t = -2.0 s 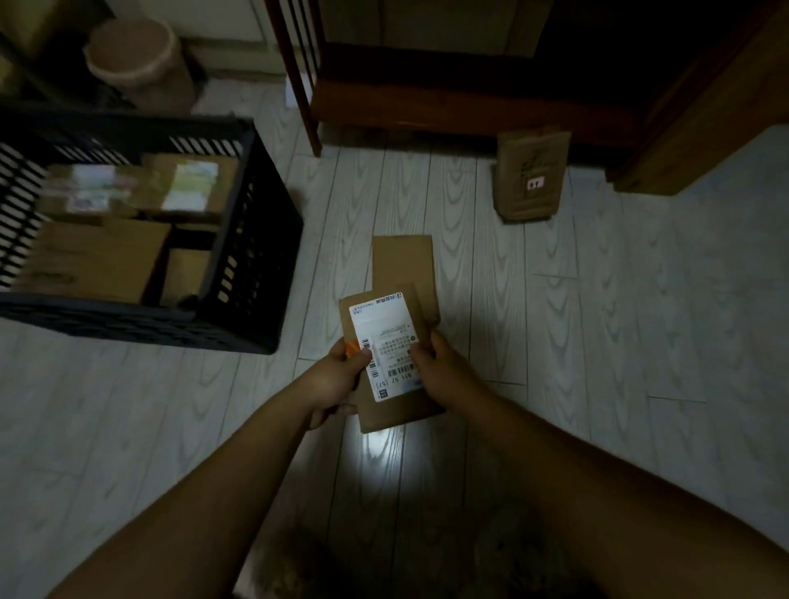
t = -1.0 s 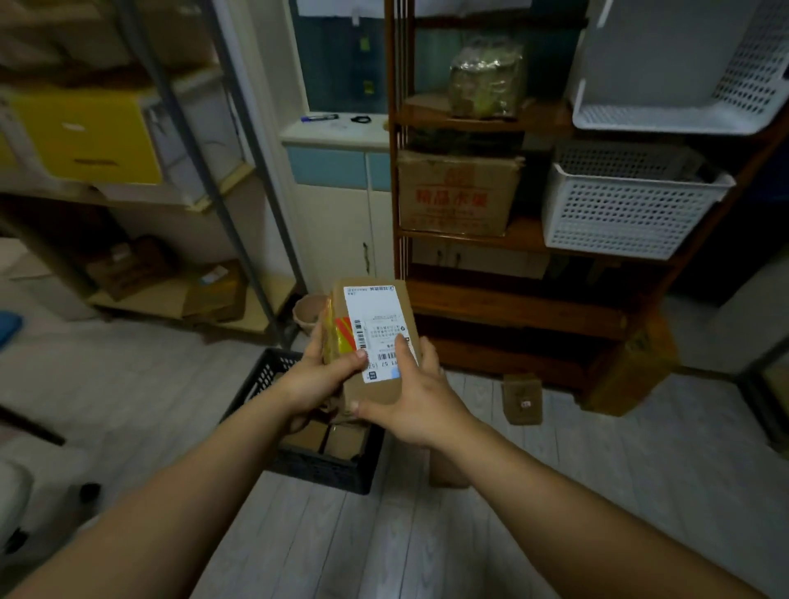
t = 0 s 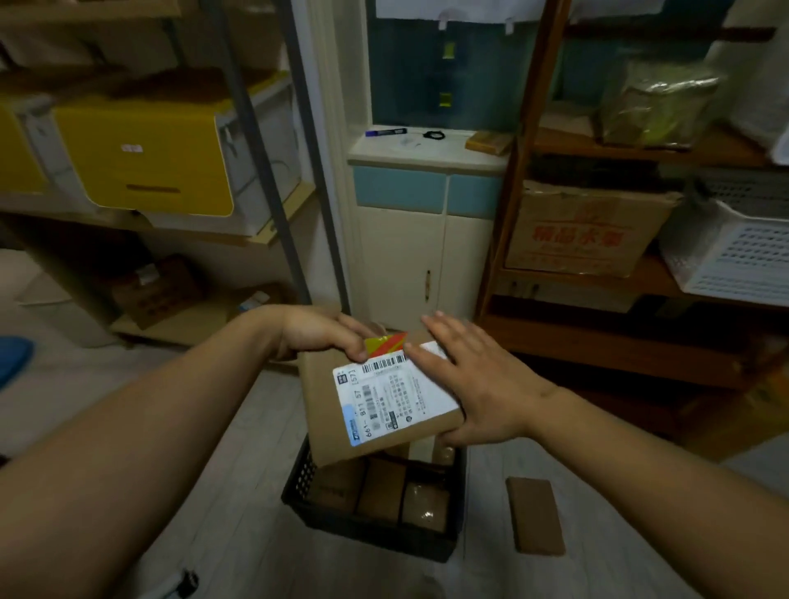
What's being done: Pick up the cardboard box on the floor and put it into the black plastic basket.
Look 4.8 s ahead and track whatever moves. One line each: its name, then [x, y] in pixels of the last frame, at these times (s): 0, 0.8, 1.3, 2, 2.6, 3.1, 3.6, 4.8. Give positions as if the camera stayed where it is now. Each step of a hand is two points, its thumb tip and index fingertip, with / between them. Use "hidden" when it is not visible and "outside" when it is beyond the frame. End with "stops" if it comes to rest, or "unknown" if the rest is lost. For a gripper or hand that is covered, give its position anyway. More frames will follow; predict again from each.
cardboard box with shipping label and orange-yellow tape: [380, 398] [367, 378] [368, 437] [364, 421] [360, 431] stops
left hand: [370, 367]/[384, 353] [324, 368]/[348, 319] [340, 439]/[357, 404] [336, 438]/[349, 406] [335, 429]/[340, 394] [305, 382]/[304, 346] [322, 394]/[339, 325] outside
right hand: [431, 435]/[405, 332] [357, 380]/[363, 326] [365, 448]/[367, 409] [362, 444]/[362, 417] [355, 435]/[368, 401] [355, 389]/[376, 352] [403, 435]/[454, 381] outside

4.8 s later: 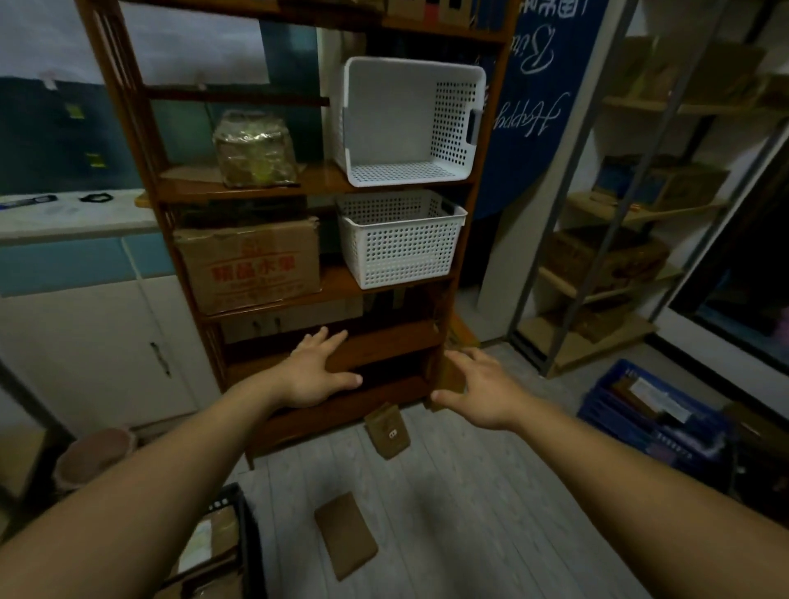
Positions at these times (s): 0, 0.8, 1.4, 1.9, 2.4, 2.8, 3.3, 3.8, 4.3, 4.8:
cardboard box with cartoon drawing and red-edged sticker: [387, 431] [387, 431] [387, 431] [386, 431] [392, 411] [400, 340] [446, 279] [405, 293] [138, 439] [86, 438]
left hand: [363, 375]/[349, 326] [406, 342]/[377, 332] [385, 421]/[368, 411] [387, 427]/[362, 424] [384, 405]/[376, 399] [401, 329]/[376, 306] [467, 277]/[431, 256] [430, 312]/[364, 296] [17, 517]/outside outside
right hand: [426, 389]/[444, 344] [441, 331]/[437, 320] [401, 410]/[400, 395] [397, 423]/[401, 404] [399, 391]/[396, 373] [413, 310]/[409, 297] [475, 269]/[470, 238] [465, 260]/[446, 245] [227, 497]/[231, 365] [138, 473]/[149, 387]

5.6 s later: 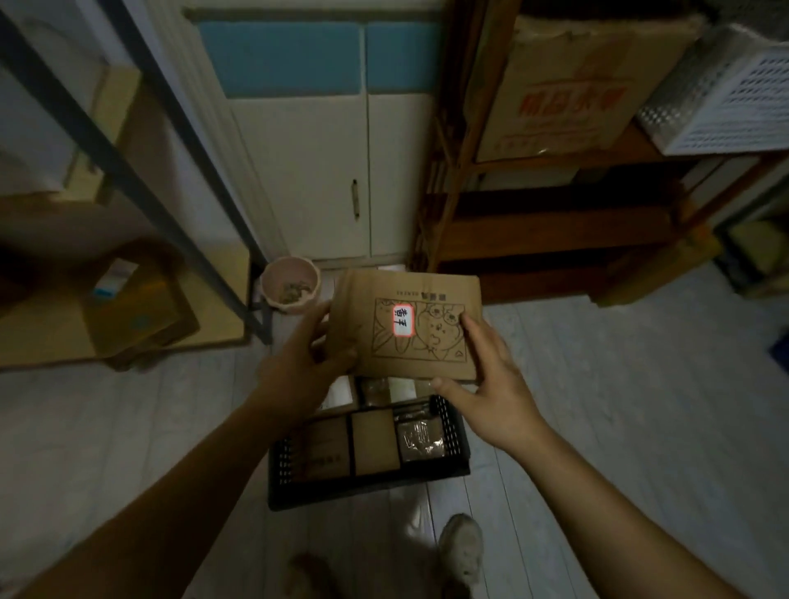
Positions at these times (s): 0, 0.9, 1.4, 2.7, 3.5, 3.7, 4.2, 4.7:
cardboard box with cartoon drawing and red-edged sticker: [406, 326] [413, 423] [418, 424] [425, 425] stops
left hand: [353, 348]/[335, 295] [403, 445]/[388, 412] [406, 438]/[390, 408] outside outside outside/[760, 308] [591, 409]/[556, 386] [520, 408]/[490, 400]
right hand: [433, 377]/[466, 308] [430, 448]/[433, 414] [430, 448]/[433, 413] outside outside outside [624, 396]/[618, 363] [527, 405]/[530, 386]

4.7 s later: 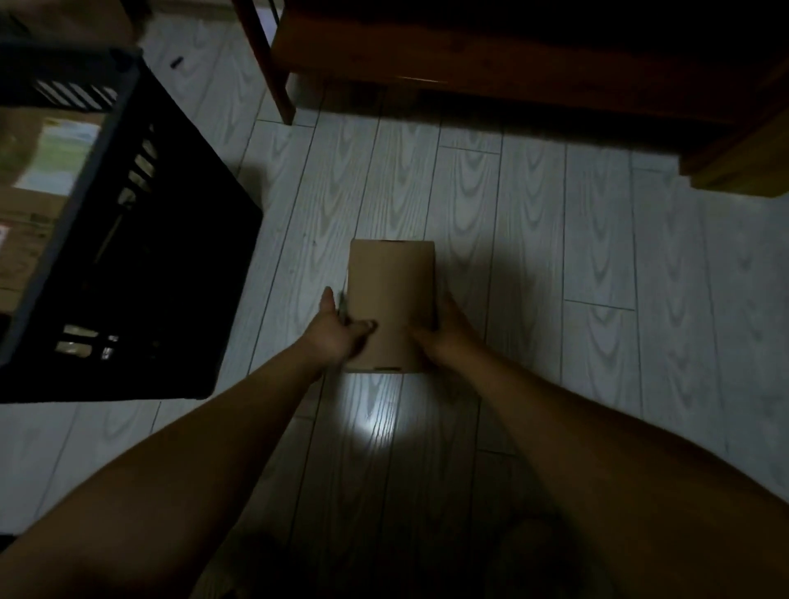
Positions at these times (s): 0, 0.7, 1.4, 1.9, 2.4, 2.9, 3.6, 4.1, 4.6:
flat cardboard box with red-stamped shipping label: [390, 305] [381, 246] hidden hidden hidden hidden hidden hidden hidden
left hand: [376, 321]/[328, 288] [330, 288]/[316, 234] unknown
right hand: [403, 322]/[441, 291] [420, 284]/[433, 255] unknown

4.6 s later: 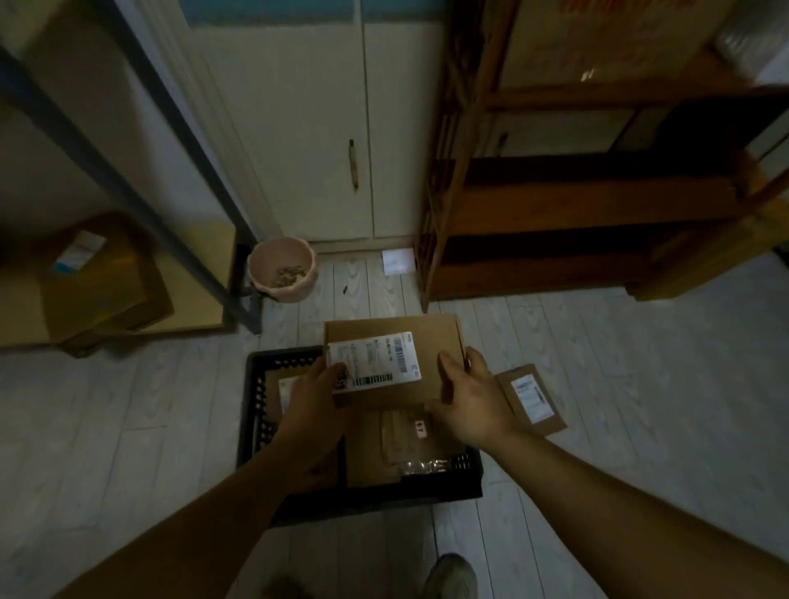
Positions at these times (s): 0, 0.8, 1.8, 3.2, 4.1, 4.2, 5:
flat cardboard box with red-stamped shipping label: [394, 361] [398, 373] [399, 371] [405, 378] stops
left hand: [363, 403]/[355, 364] [375, 396]/[366, 372] [377, 399]/[368, 372] [490, 573]/[411, 367] outside outside [565, 428]/[532, 411]
right hand: [424, 397]/[442, 343] [420, 398]/[421, 369] [423, 400]/[422, 373] outside outside outside [598, 413]/[597, 390]

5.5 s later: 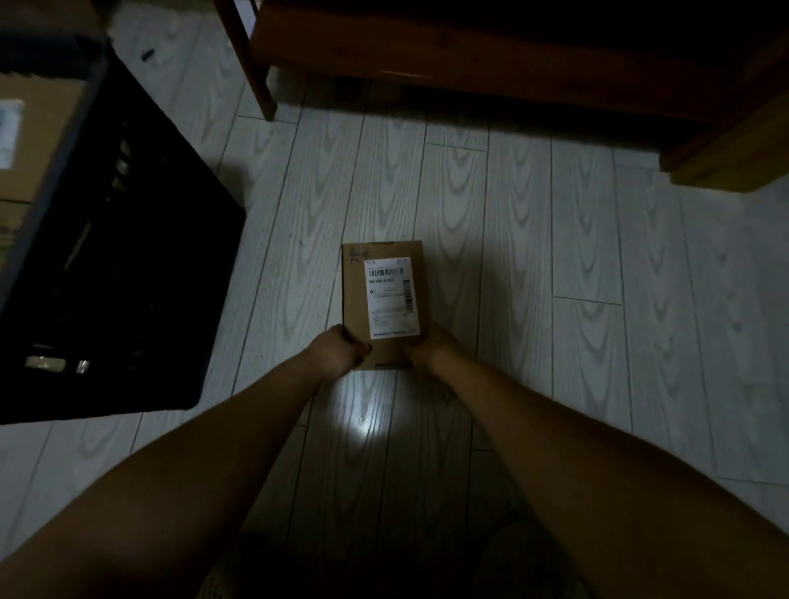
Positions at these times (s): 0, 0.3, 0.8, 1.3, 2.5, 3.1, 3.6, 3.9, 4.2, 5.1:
flat cardboard box with shipping label and handwriting: [385, 304] [378, 252] hidden hidden hidden hidden outside outside outside outside
left hand: [372, 346]/[361, 337] [334, 329]/[311, 264] unknown
right hand: [395, 333]/[401, 329] [420, 326]/[432, 290] unknown

